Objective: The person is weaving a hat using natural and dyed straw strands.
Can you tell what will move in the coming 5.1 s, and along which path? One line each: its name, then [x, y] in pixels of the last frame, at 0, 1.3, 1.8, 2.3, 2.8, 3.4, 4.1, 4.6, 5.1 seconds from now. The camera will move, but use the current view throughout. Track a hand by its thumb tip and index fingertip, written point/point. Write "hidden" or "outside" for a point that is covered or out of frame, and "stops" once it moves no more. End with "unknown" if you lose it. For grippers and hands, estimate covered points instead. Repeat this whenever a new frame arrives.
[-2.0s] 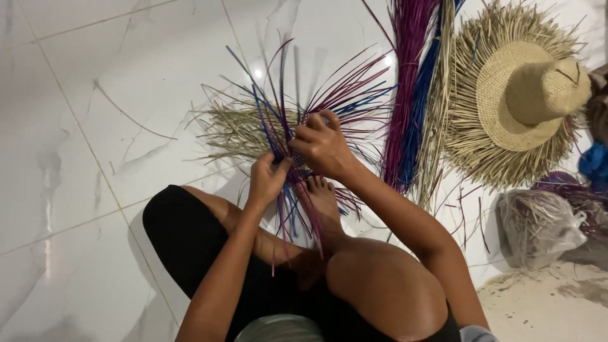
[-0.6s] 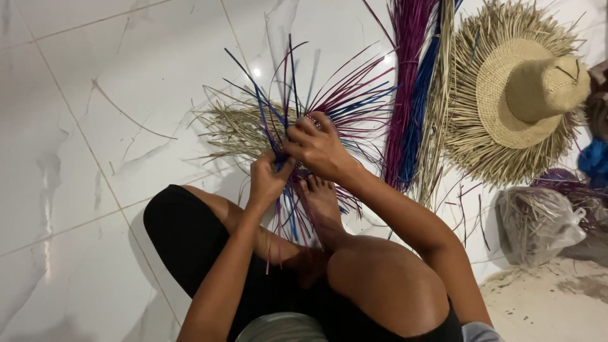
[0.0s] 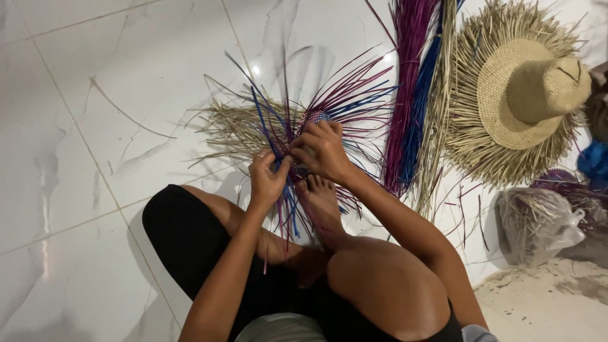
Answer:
left hand: [291, 157]/[288, 161] [295, 154]/[291, 155] [289, 153]/[279, 159] [286, 161]/[279, 164] [278, 164]/[273, 160] [274, 160]/[272, 155] [278, 153]/[279, 149] stops
right hand: [290, 151]/[295, 147] [300, 175]/[302, 169] [299, 154]/[296, 149] [306, 157]/[307, 159] [296, 167]/[295, 172] [280, 155]/[280, 152] [282, 160]/[283, 147] [276, 151]/[289, 146] [285, 155]/[288, 151]

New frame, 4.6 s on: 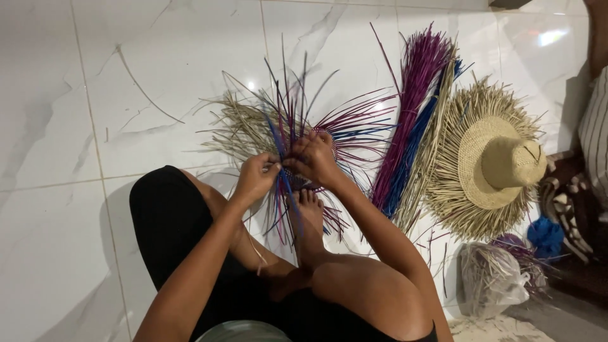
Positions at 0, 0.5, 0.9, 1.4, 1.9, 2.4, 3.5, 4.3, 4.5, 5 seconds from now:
left hand: [279, 166]/[279, 162] [283, 167]/[281, 163] [280, 165]/[278, 161] [280, 163]/[280, 160] [283, 164]/[281, 162] [287, 167]/[283, 163] [288, 168]/[282, 170] [291, 161]/[287, 172] [295, 169]/[291, 172] [295, 171]/[286, 167]
right hand: [282, 164]/[294, 162] [288, 169]/[292, 166] [287, 161]/[292, 156] [287, 169]/[288, 168] [284, 162]/[292, 156] [288, 156]/[295, 153] [295, 162]/[298, 164] [292, 191]/[295, 192] [303, 176]/[301, 175] [298, 165]/[295, 162]

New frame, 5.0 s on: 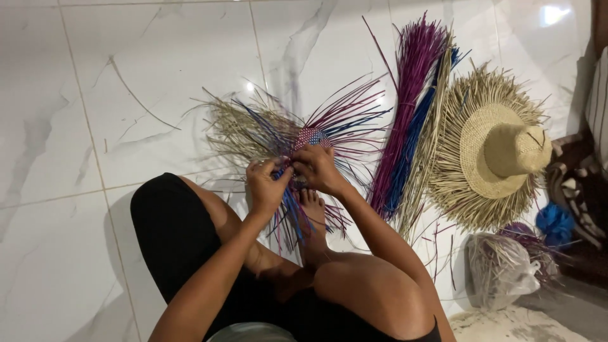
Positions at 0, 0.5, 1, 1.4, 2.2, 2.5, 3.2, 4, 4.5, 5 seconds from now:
left hand: [291, 171]/[282, 167] [290, 161]/[284, 178] [284, 174]/[278, 170] [277, 173]/[273, 167] [277, 167]/[275, 163] [278, 169]/[277, 165] [279, 165]/[276, 165] [283, 167]/[283, 163] [285, 168]/[282, 164] [288, 166]/[285, 165]
right hand: [294, 165]/[291, 162] [266, 211]/[264, 215] [295, 176]/[296, 185] [292, 174]/[291, 176] [279, 165]/[289, 161] [281, 167]/[290, 166] [280, 158]/[289, 156] [285, 157]/[291, 151] [289, 156]/[295, 157] [290, 165]/[293, 168]

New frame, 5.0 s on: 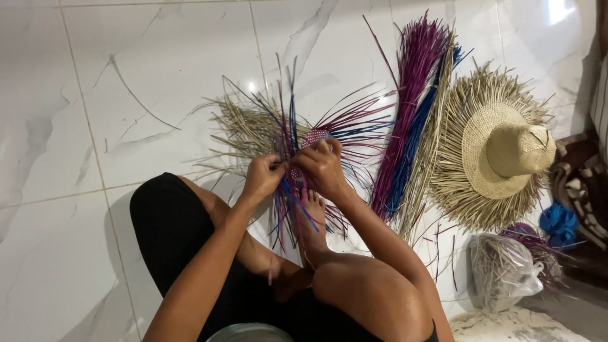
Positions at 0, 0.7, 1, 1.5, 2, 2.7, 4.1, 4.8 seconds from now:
left hand: [290, 164]/[287, 163] [286, 163]/[284, 170] [291, 169]/[283, 171] [285, 163]/[281, 170] [290, 161]/[286, 167] [283, 158]/[278, 168] [273, 161]/[273, 157] [275, 161]/[276, 157]
right hand: [291, 163]/[294, 166] [292, 171]/[300, 176] [292, 156]/[293, 159] [288, 158]/[299, 157] [293, 163]/[294, 160] [271, 189]/[275, 187] [276, 169]/[286, 155] [282, 169]/[282, 165]

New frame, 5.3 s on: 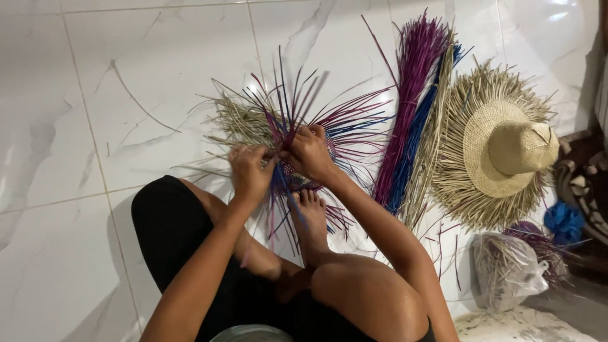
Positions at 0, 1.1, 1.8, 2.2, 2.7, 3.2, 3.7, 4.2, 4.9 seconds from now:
left hand: [277, 160]/[273, 156] [279, 160]/[278, 158] [280, 159]/[280, 156] [284, 162]/[283, 157] [285, 163]/[283, 158] [283, 161]/[283, 161] [283, 160]/[282, 159] [288, 159]/[283, 163] [290, 160]/[282, 157]
right hand: [278, 154]/[289, 151] [282, 158]/[294, 156] [285, 163]/[296, 163] [286, 151]/[296, 149] [290, 151]/[292, 154] [290, 162]/[292, 167] [286, 157]/[295, 153] [302, 168]/[291, 168] [293, 156]/[288, 152]

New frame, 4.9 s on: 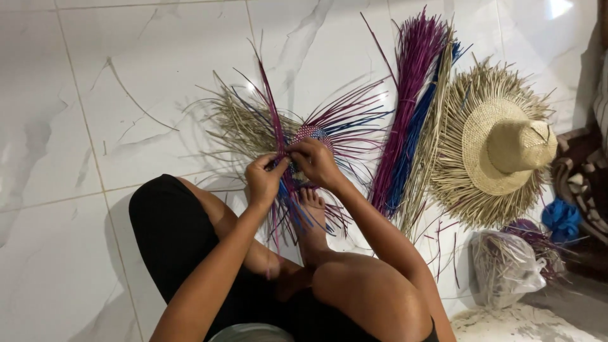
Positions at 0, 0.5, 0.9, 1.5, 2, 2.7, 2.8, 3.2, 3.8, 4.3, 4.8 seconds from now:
left hand: [290, 160]/[282, 157] [288, 164]/[284, 160] [290, 163]/[282, 160] [286, 166]/[280, 165] [276, 165]/[273, 160] [275, 160]/[275, 156] [276, 162]/[274, 158] [277, 162]/[277, 158] [275, 160]/[267, 155] [280, 158]/[278, 154] [282, 158]/[279, 153]
right hand: [293, 156]/[288, 152] [292, 160]/[287, 156] [294, 164]/[295, 160] [283, 177]/[276, 168] [295, 169]/[292, 169] [276, 154]/[290, 151] [276, 159]/[292, 157] [278, 156]/[293, 153] [276, 150]/[285, 147] [282, 155]/[292, 151] [281, 149]/[291, 147]

